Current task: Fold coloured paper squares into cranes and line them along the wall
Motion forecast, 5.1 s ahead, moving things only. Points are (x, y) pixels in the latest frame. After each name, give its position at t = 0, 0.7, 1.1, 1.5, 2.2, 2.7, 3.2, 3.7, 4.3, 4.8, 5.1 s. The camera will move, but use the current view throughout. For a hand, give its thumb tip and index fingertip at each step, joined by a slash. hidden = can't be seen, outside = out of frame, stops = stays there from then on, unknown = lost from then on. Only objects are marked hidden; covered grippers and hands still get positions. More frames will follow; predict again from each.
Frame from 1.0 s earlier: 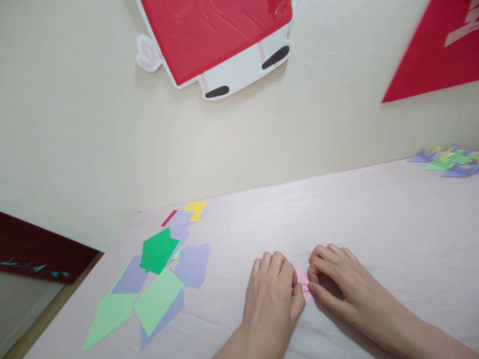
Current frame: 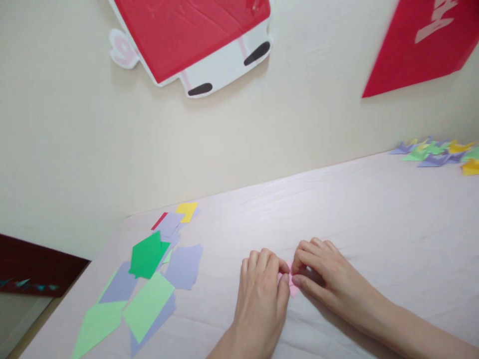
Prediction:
pink folded origami paper: (290, 280) (288, 279) (288, 279) (288, 281) (290, 281) (288, 276) (305, 280) (305, 282) (300, 279) stops
left hand: (281, 277)/(291, 279) (280, 281)/(291, 278) (280, 283)/(291, 279) (280, 281)/(290, 279) (276, 288)/(289, 277) (290, 284)/(292, 278) (306, 301)/(308, 278) (306, 312)/(309, 297) stops
right hand: (295, 273)/(299, 283) (298, 276)/(299, 281) (297, 274)/(300, 282) (301, 276)/(295, 280) (310, 276)/(296, 279) (298, 281)/(294, 265) (309, 274)/(309, 285) (316, 287)/(315, 293) (310, 271)/(314, 283) stops

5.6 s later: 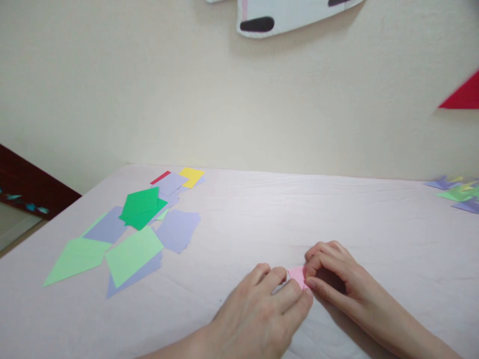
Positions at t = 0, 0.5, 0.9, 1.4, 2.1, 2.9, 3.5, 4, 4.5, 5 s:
pink folded origami paper: (298, 276) (297, 277) (301, 277) (305, 278) (302, 278) (304, 279) (322, 298) (304, 282) (295, 283) (294, 275)
left hand: (301, 314)/(308, 298) (296, 311)/(304, 296) (298, 300)/(310, 293) (308, 316)/(306, 293) (319, 322)/(310, 293) (303, 322)/(309, 303) (303, 311)/(345, 305) (294, 291)/(304, 285) (294, 295)/(300, 282) (286, 276)/(291, 290)
right hand: (308, 273)/(312, 286) (306, 273)/(311, 286) (317, 275)/(310, 272) (315, 285)/(310, 281) (317, 284)/(306, 276) (326, 279)/(311, 271) (318, 285)/(321, 277) (308, 290)/(314, 295) (315, 288)/(305, 286) (302, 278)/(304, 287)

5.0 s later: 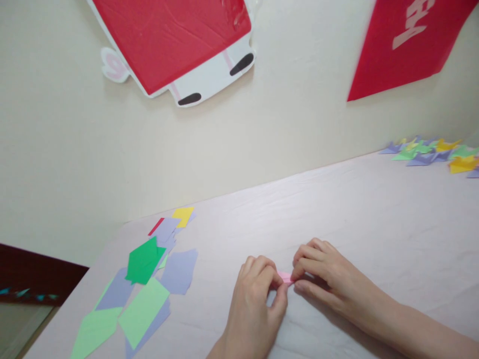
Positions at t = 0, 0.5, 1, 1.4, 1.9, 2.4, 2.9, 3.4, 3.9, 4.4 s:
pink folded origami paper: (285, 279) (283, 278) (283, 279) (280, 281) (283, 282) (285, 281) (284, 281) (283, 283) (282, 271) (268, 255)
left hand: (279, 283)/(283, 295) (277, 282)/(279, 290) (277, 280)/(278, 288) (276, 282)/(283, 284) (273, 285)/(285, 283) (273, 291)/(284, 282) (274, 290)/(285, 283) (268, 300)/(285, 283) (271, 271)/(282, 276) (265, 250)/(265, 259)
right hand: (293, 280)/(296, 288) (290, 273)/(292, 283) (289, 273)/(292, 281) (290, 273)/(292, 281) (296, 271)/(292, 281) (286, 277)/(291, 283) (302, 278)/(290, 280) (307, 274)/(289, 280) (291, 272)/(286, 278) (268, 257)/(280, 271)

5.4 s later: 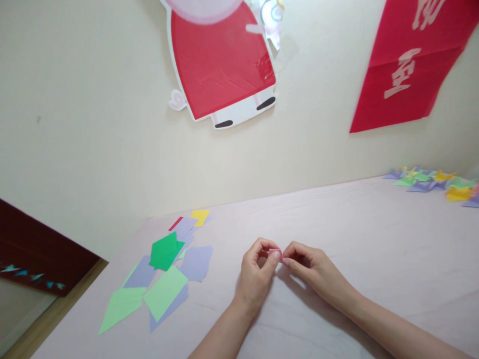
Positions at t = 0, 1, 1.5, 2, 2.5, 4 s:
pink folded origami paper: (278, 255) (284, 256) (278, 270) (280, 269) (286, 268) (282, 268)
left hand: (279, 250)/(278, 253) (279, 254)/(281, 260) (274, 265)/(282, 263) (274, 272)/(285, 269) (281, 261)/(280, 268) (280, 252)/(281, 258)
right hand: (281, 259)/(285, 268) (289, 253)/(291, 256) (290, 267)/(284, 273) (285, 264)/(286, 271) (291, 256)/(288, 265) (283, 258)/(286, 258)

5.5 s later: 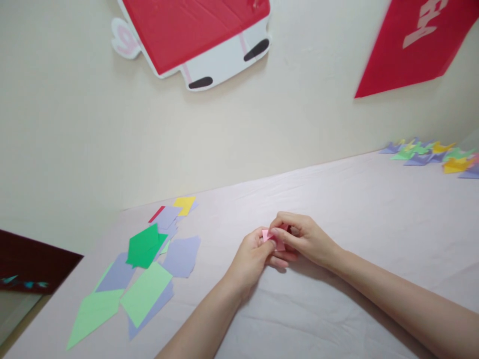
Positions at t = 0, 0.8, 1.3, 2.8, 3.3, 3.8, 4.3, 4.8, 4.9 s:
pink folded origami paper: (272, 240) (268, 239) (271, 238) (271, 240) (270, 238) (274, 235) (276, 258) (275, 253) (277, 253)
left hand: (288, 234)/(286, 237) (274, 226)/(276, 239) (271, 226)/(277, 238) (280, 234)/(281, 242) (275, 235)/(272, 234) (270, 247)/(276, 249) (266, 255)/(283, 258) (270, 263)/(284, 265) (271, 261)/(283, 265)
right hand: (272, 231)/(272, 238) (273, 223)/(282, 233) (274, 220)/(284, 235) (274, 225)/(289, 238) (275, 224)/(283, 235) (275, 221)/(275, 225) (285, 252)/(281, 255) (284, 254)/(282, 264) (288, 253)/(286, 263)

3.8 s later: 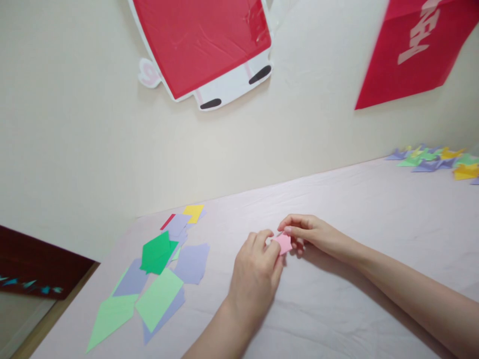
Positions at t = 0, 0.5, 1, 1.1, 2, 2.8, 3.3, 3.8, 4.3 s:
pink folded origami paper: (281, 243) (283, 265) (283, 261) (285, 261) (290, 264) (285, 263) (285, 262) (281, 241) (279, 246)
left hand: (278, 255)/(284, 257) (274, 263)/(290, 266) (278, 270)/(292, 273) (279, 268)/(291, 273) (282, 258)/(289, 261) (278, 248)/(282, 258) (282, 248)/(285, 255) (273, 230)/(270, 227) (293, 247)/(297, 244)
right hand: (281, 230)/(282, 233) (293, 261)/(288, 263) (291, 262)/(290, 272) (296, 261)/(293, 271) (294, 251)/(293, 259) (285, 252)/(287, 254) (282, 252)/(288, 254) (284, 235)/(291, 242) (282, 243)/(279, 248)

